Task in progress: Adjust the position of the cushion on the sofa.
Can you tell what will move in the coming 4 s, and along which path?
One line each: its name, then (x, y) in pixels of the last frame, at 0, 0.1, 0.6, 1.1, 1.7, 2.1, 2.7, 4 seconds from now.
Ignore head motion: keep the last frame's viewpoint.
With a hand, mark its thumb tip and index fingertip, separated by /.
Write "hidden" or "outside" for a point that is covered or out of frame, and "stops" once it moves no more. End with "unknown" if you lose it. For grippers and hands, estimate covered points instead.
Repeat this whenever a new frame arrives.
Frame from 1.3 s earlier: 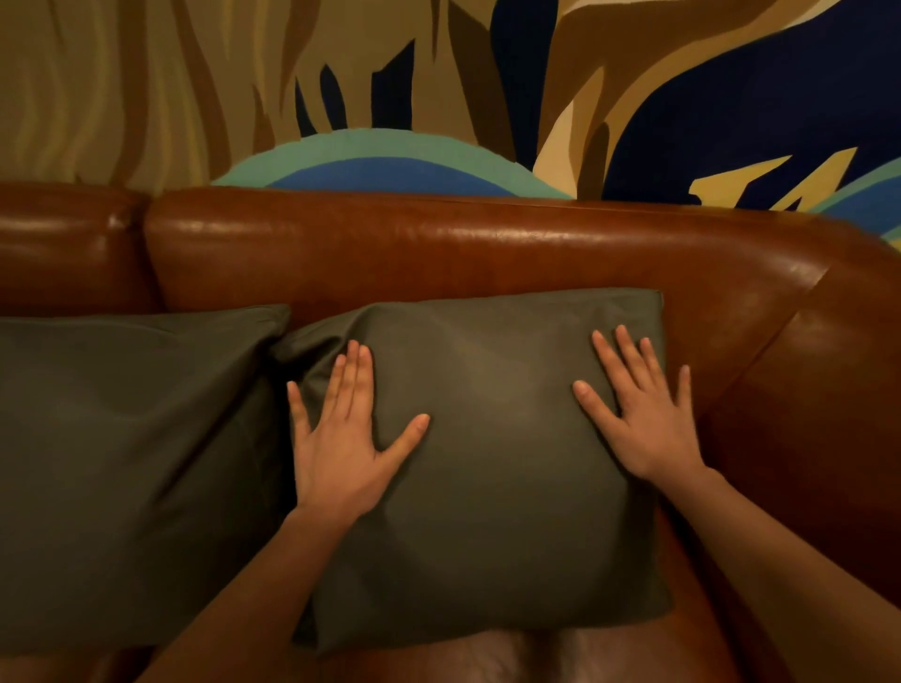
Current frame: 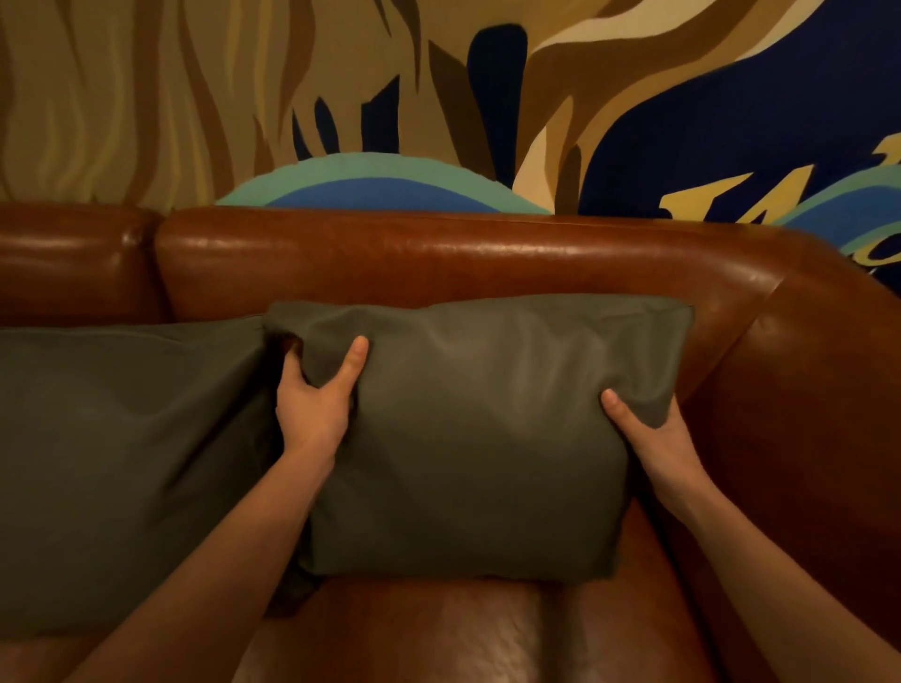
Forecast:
left hand: (359, 338)/(317, 336) (353, 359)/(309, 355) (372, 361)/(299, 329) (475, 436)/(455, 372) (448, 453)/(408, 358) (494, 475)/(468, 372) (448, 444)/(429, 347) (412, 414)/(383, 333)
right hand: (605, 396)/(625, 364) (589, 407)/(607, 376) (578, 397)/(658, 346) (478, 439)/(495, 371) (513, 432)/(533, 355) (464, 453)/(476, 371) (522, 418)/(530, 349) (562, 404)/(571, 346)

